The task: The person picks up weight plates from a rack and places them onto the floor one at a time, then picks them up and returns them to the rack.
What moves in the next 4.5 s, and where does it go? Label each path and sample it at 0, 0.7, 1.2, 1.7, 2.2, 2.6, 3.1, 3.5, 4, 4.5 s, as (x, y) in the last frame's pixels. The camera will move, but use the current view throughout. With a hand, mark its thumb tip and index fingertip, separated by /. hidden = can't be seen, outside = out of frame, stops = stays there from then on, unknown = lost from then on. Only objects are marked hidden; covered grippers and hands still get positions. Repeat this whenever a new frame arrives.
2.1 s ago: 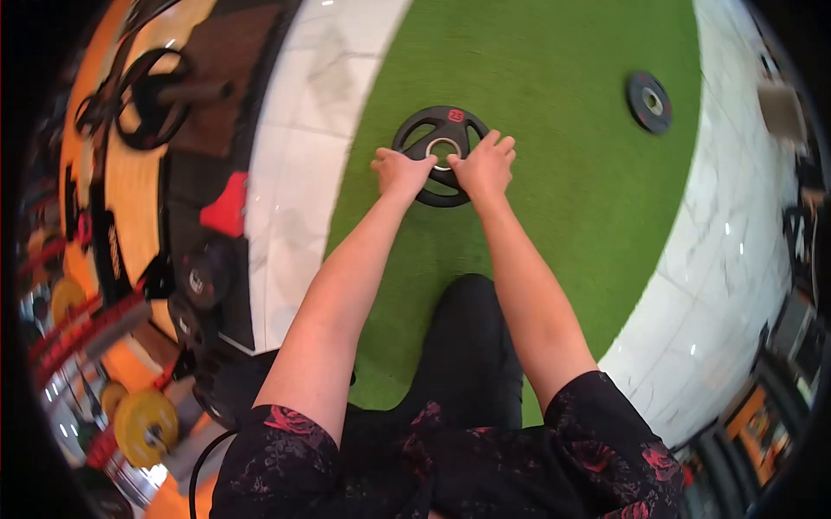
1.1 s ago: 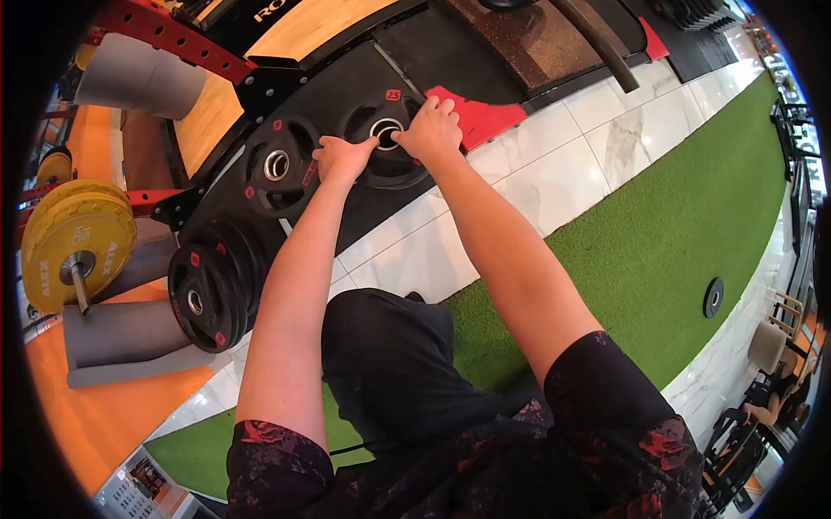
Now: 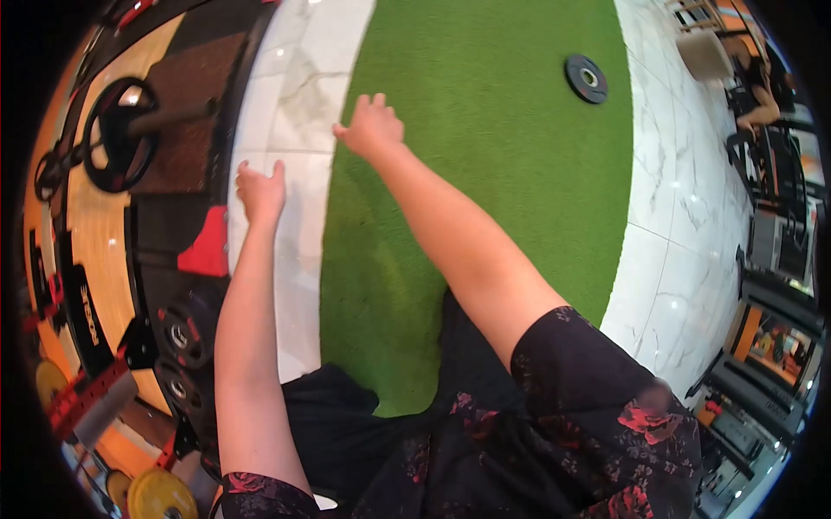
small black weight plate: (587, 78) (587, 78) (587, 78) (586, 78) (589, 82) (613, 74) (697, 117) (596, 394) (190, 413) (167, 358)
left hand: (278, 162)/(242, 163) (520, 68)/(498, 54) (566, 42)/(547, 33) (577, 70)/(559, 58) (581, 71)/(567, 74) (601, 56)/(581, 59) (680, 79)/(646, 89) (489, 500)/(432, 450) (166, 424)/(177, 412) (158, 373)/(164, 367)
right hand: (337, 129)/(368, 104) (576, 113)/(587, 116) (627, 93)/(638, 97) (596, 80)/(609, 80) (599, 82)/(614, 79) (624, 78)/(638, 69) (724, 128)/(721, 88) (669, 391)/(728, 186) (193, 422)/(169, 365) (168, 357)/(156, 320)

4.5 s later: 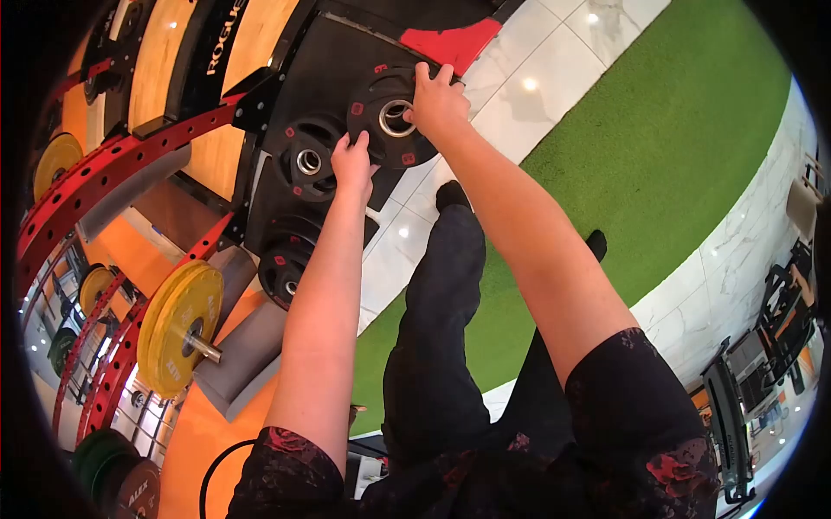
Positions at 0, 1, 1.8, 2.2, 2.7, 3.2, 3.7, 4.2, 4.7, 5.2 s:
left hand: (364, 130)/(362, 127) (367, 124)/(349, 122) (568, 174)/(551, 140) (716, 321)/(716, 280) (749, 350)/(753, 310) (310, 346)/(302, 309) (352, 339)/(345, 313) (352, 189)/(346, 179) (344, 129)/(327, 122) (371, 107)/(346, 102)
right hand: (409, 118)/(426, 74) (405, 99)/(409, 63) (632, 226)/(654, 196) (742, 342)/(752, 317) (738, 372)/(744, 346) (673, 356)/(684, 317) (675, 331)/(682, 308) (586, 218)/(590, 203) (468, 123)/(477, 109) (407, 101)/(435, 77)

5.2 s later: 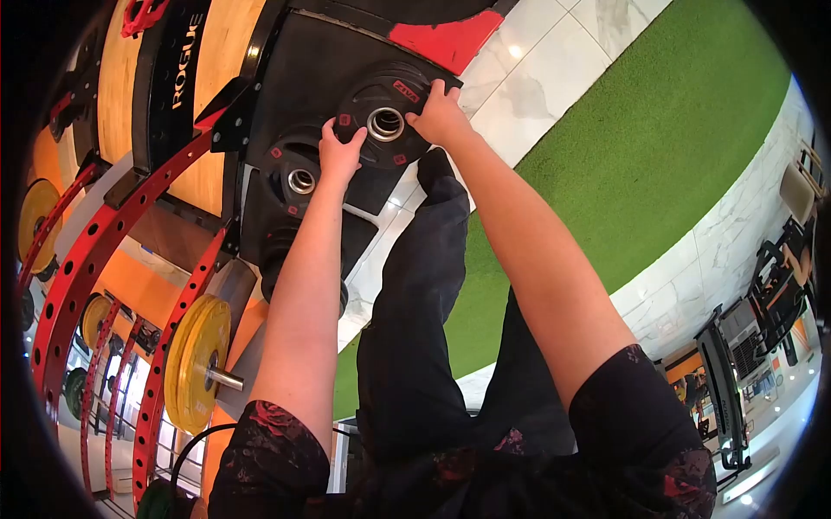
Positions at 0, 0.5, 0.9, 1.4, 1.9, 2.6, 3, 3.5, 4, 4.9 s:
black 2.5 tri-grip weight plate: hidden hidden hidden (391, 115) (391, 115) (391, 115) (391, 115) (389, 119) (455, 110) (644, 97)
small black weight plate: (384, 123) (384, 122) (431, 109) (632, 105) (676, 85) (674, 63) stops
left hand: (367, 127)/(337, 119) (379, 126)/(332, 122) (422, 116)/(365, 106) (624, 105)/(593, 65) (664, 71)/(654, 51) (655, 51)/(647, 39) (458, 88)/(450, 80) (357, 124)/(337, 125) (406, 112)/(385, 107) (627, 78)/(621, 66)
right hand: (407, 119)/(436, 87) (401, 124)/(427, 84) (450, 116)/(487, 78) (646, 117)/(672, 103) (690, 97)/(695, 94) (678, 74)/(676, 67) (556, 90)/(552, 77) (420, 101)/(435, 86) (501, 100)/(512, 89) (659, 110)/(664, 112)

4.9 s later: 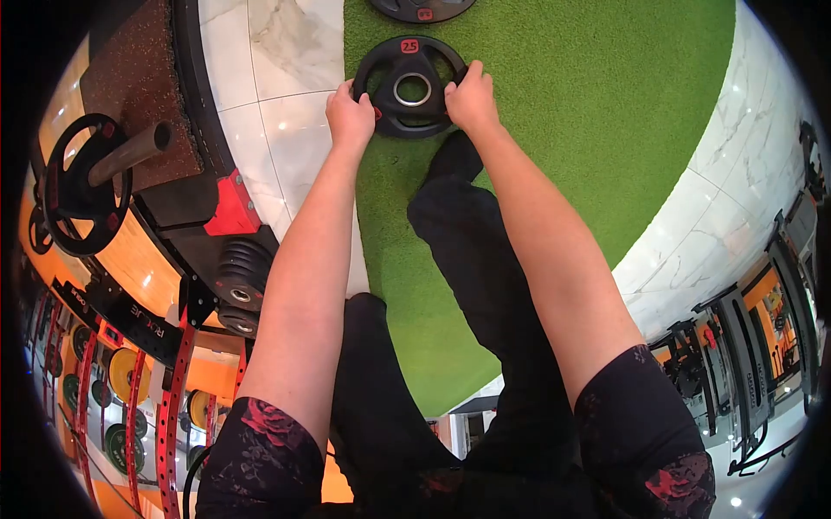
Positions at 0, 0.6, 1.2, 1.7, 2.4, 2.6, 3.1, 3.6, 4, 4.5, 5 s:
small black weight plate: (240, 292) (240, 292) (240, 292) (244, 285) (381, 213) (411, 188) stops
small black weight plate: hidden hidden hidden hidden (242, 285) (242, 285) (242, 285) (242, 285) (242, 285) (245, 290) (333, 297)
left hand: (367, 94)/(354, 82) (261, 240)/(257, 228) (243, 296)/(229, 291) (247, 288)/(231, 293) (371, 225)/(333, 217) (401, 200)/(364, 190) (380, 213)/(345, 204) (246, 319)/(228, 317) (243, 295)/(222, 295) (245, 287)/(223, 289) (331, 290)/(299, 281)
right hand: (449, 84)/(472, 70) (319, 226)/(326, 207) (248, 289)/(244, 267) (248, 291)/(249, 271) (389, 226)/(419, 208) (420, 198)/(452, 181) (420, 206)/(438, 190) (292, 318)/(295, 304) (252, 298)/(248, 276) (251, 287)/(249, 267) (344, 294)/(360, 281)

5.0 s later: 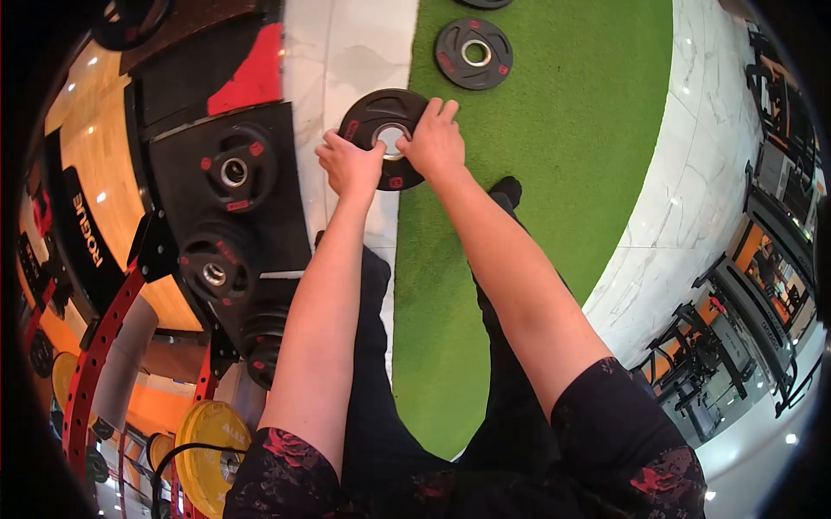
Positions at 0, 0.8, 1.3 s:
small black weight plate: (390, 140) (463, 129) (439, 132)
left hand: (381, 144)/(333, 134) (415, 148)/(406, 138) (225, 175)/(187, 179)
right hand: (404, 143)/(435, 111) (471, 134)/(475, 120) (291, 170)/(304, 130)

